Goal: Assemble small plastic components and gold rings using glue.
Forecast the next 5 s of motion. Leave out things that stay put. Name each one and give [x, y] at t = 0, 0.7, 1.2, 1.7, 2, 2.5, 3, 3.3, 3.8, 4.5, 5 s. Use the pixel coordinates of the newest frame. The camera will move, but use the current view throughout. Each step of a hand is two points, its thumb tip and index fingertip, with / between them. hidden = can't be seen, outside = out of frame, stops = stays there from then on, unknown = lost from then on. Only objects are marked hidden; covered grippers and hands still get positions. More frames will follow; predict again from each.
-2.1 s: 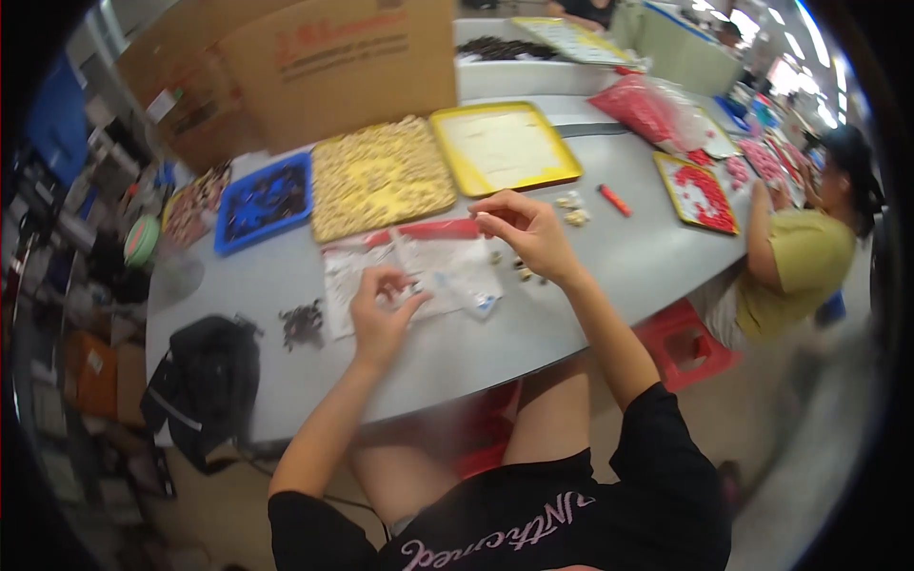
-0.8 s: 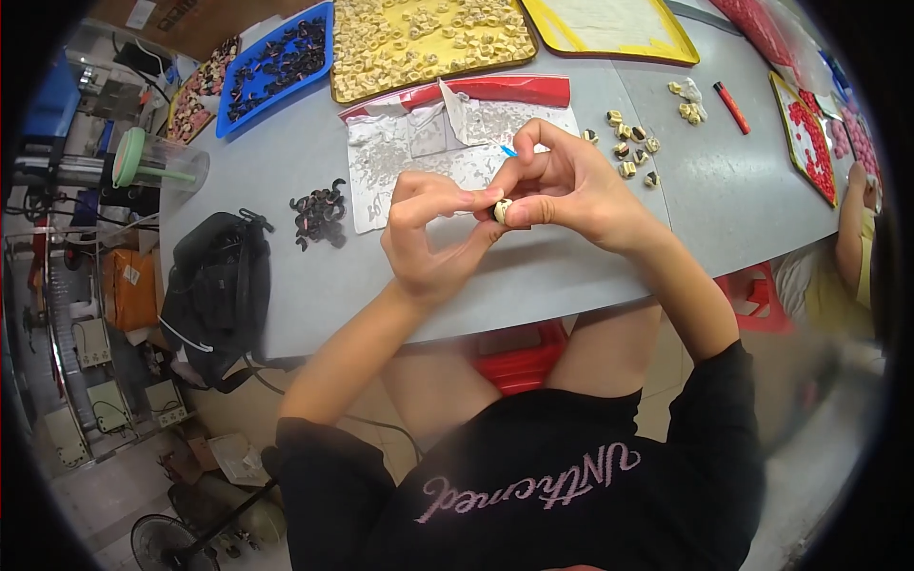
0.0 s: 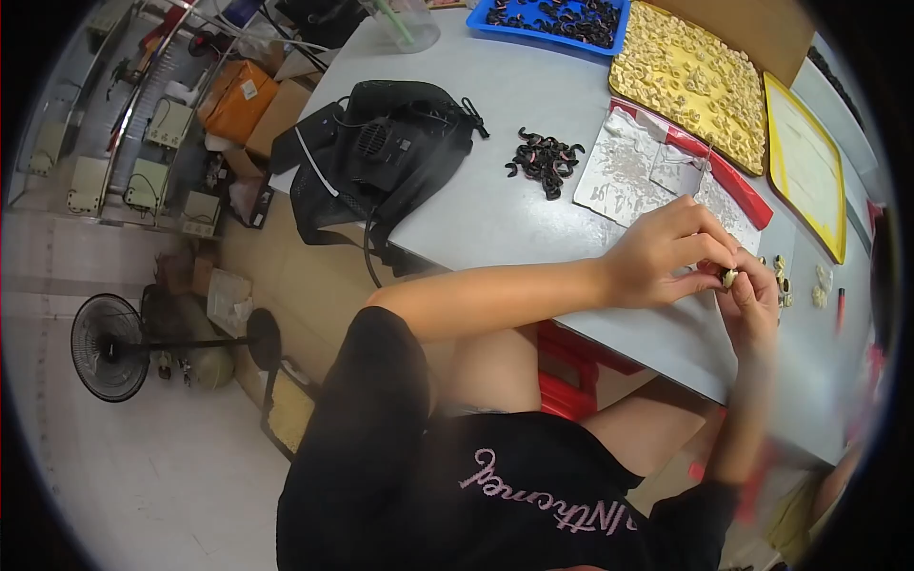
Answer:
white glue bottle with blue nozzle: [721, 244] [721, 244] [721, 244] [721, 244] [721, 244] [721, 244] [721, 244] [721, 244] [721, 244] [725, 282] [697, 226]
black curved plastic piece: [723, 277] [710, 307] [708, 309] [711, 273] [713, 275] [704, 286] [707, 284] [701, 287] hidden hidden hidden
cream plastic component: [730, 278] [712, 314] [711, 313] [719, 275] [720, 277] [711, 291] [714, 289] [707, 292] [786, 251] hidden hidden
left hand: [717, 283]/[728, 266] [698, 311]/[716, 300] [696, 313]/[716, 301] [702, 282]/[718, 257] [699, 281]/[720, 260] [695, 293]/[714, 270] [693, 289]/[716, 269] [686, 285]/[711, 268] [694, 212]/[706, 184] [642, 150]/[664, 143] [646, 156]/[667, 146]
right hand: [735, 279]/[714, 262] [705, 319]/[700, 305] [703, 323]/[698, 307] [725, 275]/[701, 279] [725, 278]/[704, 281] [712, 297]/[701, 289] [722, 290]/[702, 292] [715, 294]/[698, 293] [777, 261]/[782, 258] [710, 297]/[731, 267] [679, 229]/[702, 220]

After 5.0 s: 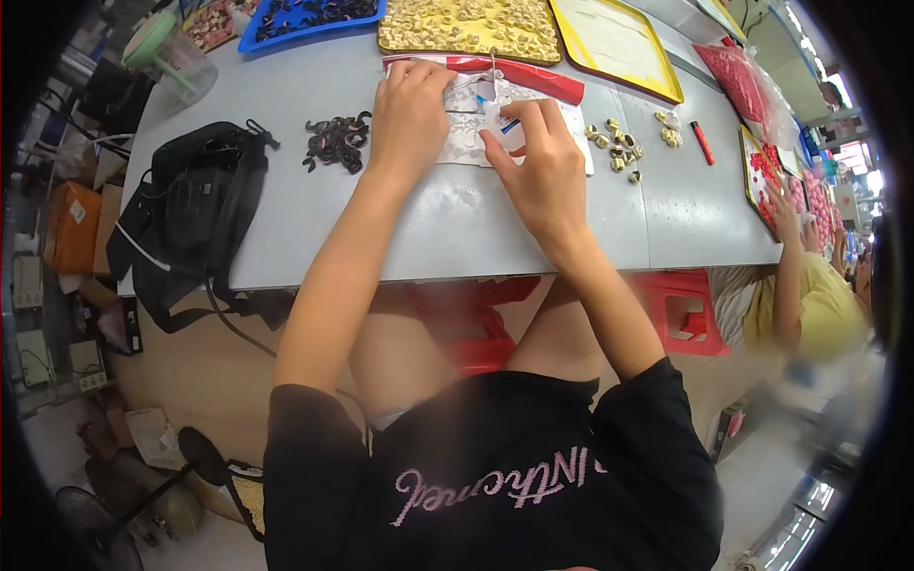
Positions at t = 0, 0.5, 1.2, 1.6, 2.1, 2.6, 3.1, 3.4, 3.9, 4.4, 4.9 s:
white glue bottle with blue nozzle: [504, 128] [487, 121] [483, 127] [489, 124] [488, 123] [493, 120] [491, 116] [492, 116] [538, 154] [693, 255] [671, 236]
left hand: [433, 95]/[450, 77] [441, 102]/[455, 79] [445, 105]/[458, 78] [449, 104]/[459, 78] [444, 105]/[465, 77] [445, 108]/[461, 79] [453, 101]/[476, 69] [459, 87]/[463, 78] [447, 88]/[481, 72] [431, 93]/[471, 67] [415, 84]/[429, 64]
right hand: [490, 141]/[509, 122] [479, 134]/[503, 120] [481, 147]/[493, 123] [485, 145]/[499, 124] [486, 144]/[499, 126] [487, 141]/[501, 122] [485, 139]/[499, 119] [484, 140]/[499, 122] [535, 180]/[556, 164] [733, 257]/[659, 204] [707, 250]/[659, 217]

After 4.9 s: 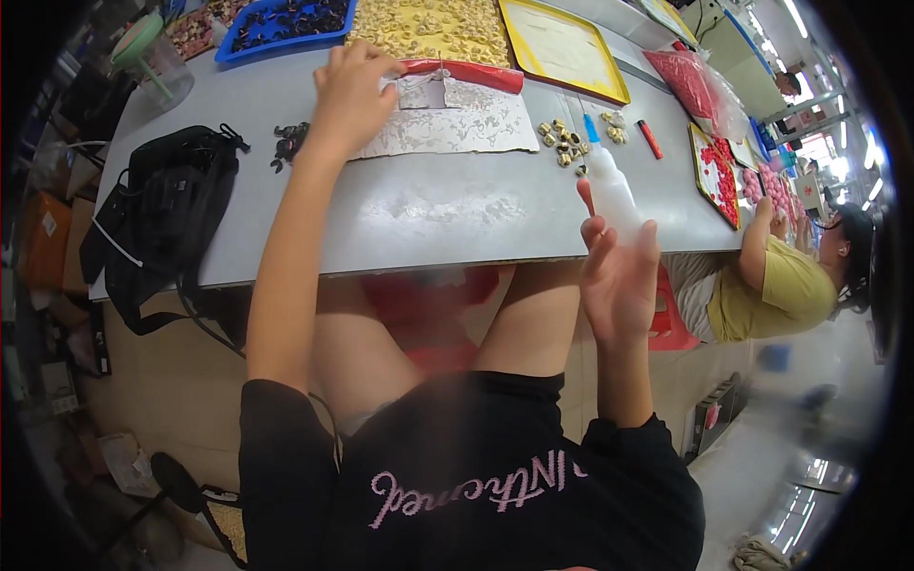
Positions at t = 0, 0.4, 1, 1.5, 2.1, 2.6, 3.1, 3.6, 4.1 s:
white glue bottle with blue nozzle: [613, 196] [555, 191] [544, 190] [554, 186] [617, 196] [600, 179] [597, 98] [566, 75] [555, 83]
black curved plastic piece: hidden [321, 147] [300, 163] [302, 145] [301, 125] [299, 125] [445, 109] [496, 146] [495, 142]
left hand: [385, 91]/[399, 72] [312, 162]/[312, 144] [305, 171]/[294, 164] [296, 153]/[288, 151] [299, 128]/[301, 124] [300, 134]/[296, 121] [441, 118]/[441, 104] [498, 159]/[501, 144] [495, 157]/[499, 132]
right hand: [655, 218]/[608, 195] [579, 211]/[570, 199] [570, 207]/[562, 203] [587, 195]/[569, 184] [641, 183]/[611, 181] [620, 176]/[600, 163] [620, 87]/[593, 82] [591, 58]/[557, 60] [581, 63]/[548, 67]

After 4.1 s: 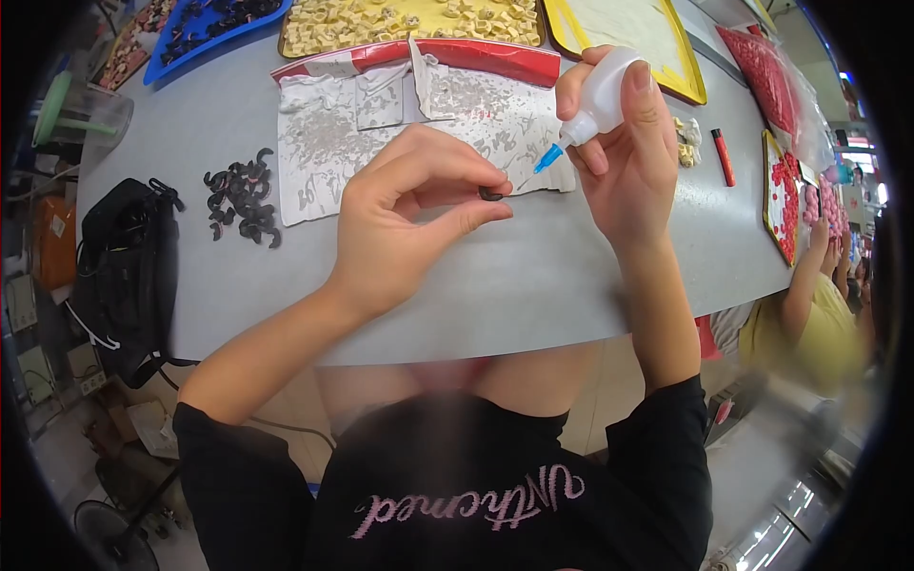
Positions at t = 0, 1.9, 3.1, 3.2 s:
left hand: [489, 213]/[495, 180] [484, 230]/[471, 158] [499, 233]/[483, 168] [499, 233]/[483, 167]
right hand: [655, 65]/[591, 60] [626, 75]/[562, 65] [622, 67]/[582, 74] [623, 66]/[583, 74]

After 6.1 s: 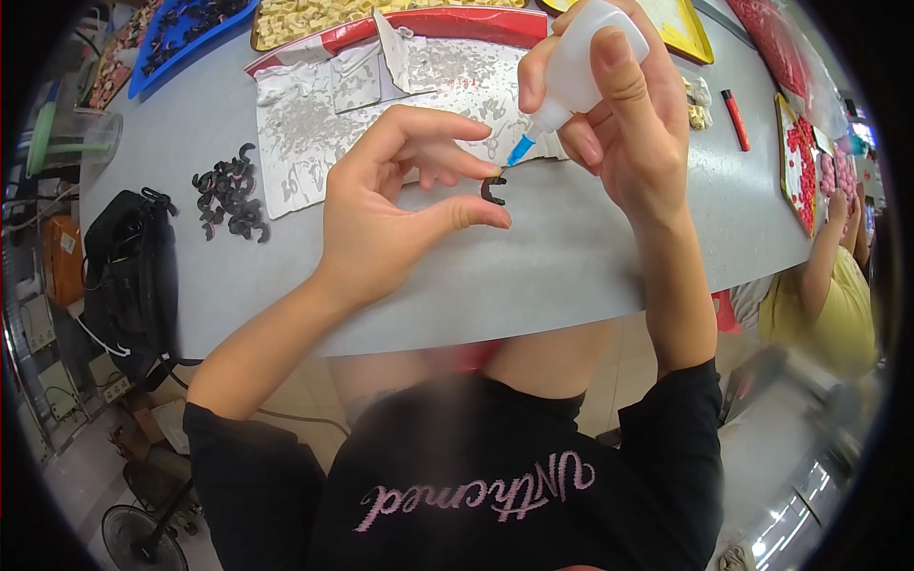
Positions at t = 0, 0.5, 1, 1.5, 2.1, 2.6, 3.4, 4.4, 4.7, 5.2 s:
white glue bottle with blue nozzle: [587, 63] [621, 12] [474, 126] [464, 113] stops
black curved plastic piece: [490, 190] [448, 126] [417, 97] [413, 79] [417, 70] [435, 58] [472, 133] [507, 188] stops
cream plastic component: hidden hidden hidden [670, 93] [732, 107] [550, 33] [494, 131] [517, 190] [515, 175] [518, 183]
left hand: [495, 213]/[474, 133] [466, 148]/[421, 95] [437, 110]/[386, 85] [435, 94]/[396, 71] [438, 87]/[401, 67] [461, 84]/[423, 58] [489, 154]/[439, 128] [511, 200]/[497, 165] [509, 185]/[505, 152] [514, 192]/[503, 157]
right hand: [611, 9]/[574, 25] outside [464, 156]/[487, 105] [667, 107]/[685, 92] [733, 109]/[745, 104] [543, 51]/[545, 24] [505, 138]/[512, 117] [538, 211]/[503, 112] [539, 198]/[500, 111] [536, 192]/[502, 122]

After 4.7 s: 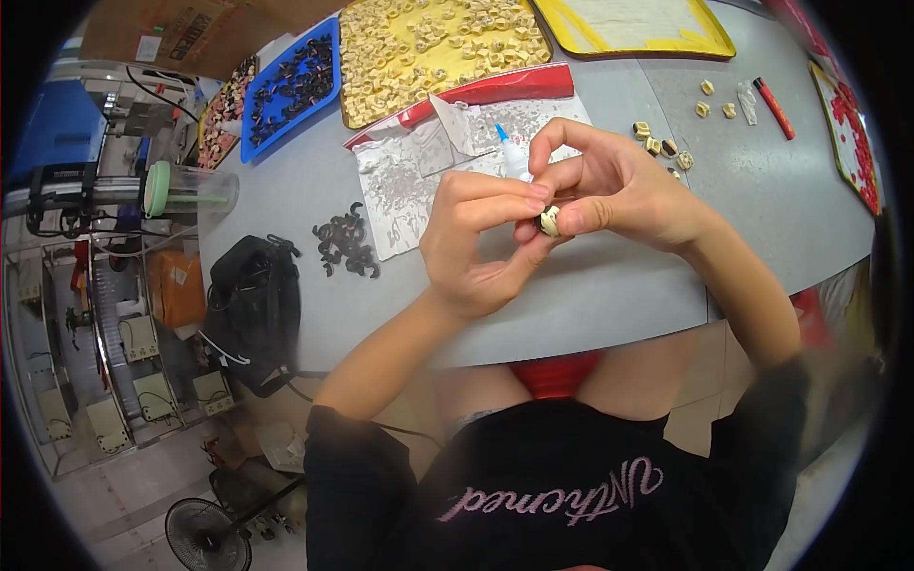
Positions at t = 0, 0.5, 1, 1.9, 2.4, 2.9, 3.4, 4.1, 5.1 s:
black curved plastic piece: [541, 221] [541, 226] [545, 232] [557, 245] [563, 259] [563, 264] [559, 264] [558, 255] hidden
cream plastic component: [551, 220] [552, 226] [554, 234] [568, 247] [567, 266] [567, 270] [564, 268] [564, 257] hidden
left hand: [555, 227]/[535, 204] [559, 232]/[532, 209] [561, 234]/[541, 211] [565, 257]/[542, 263] [578, 281]/[553, 255] [580, 288]/[558, 261] [572, 276]/[554, 261] [564, 258]/[554, 247] [417, 112]/[390, 101]
right hand: [562, 236]/[534, 170] [560, 232]/[534, 180] [561, 238]/[532, 181] [577, 274]/[542, 177] [576, 285]/[542, 194] [575, 284]/[544, 205] [576, 298]/[542, 198] [574, 277]/[548, 195] [540, 205]/[555, 161]

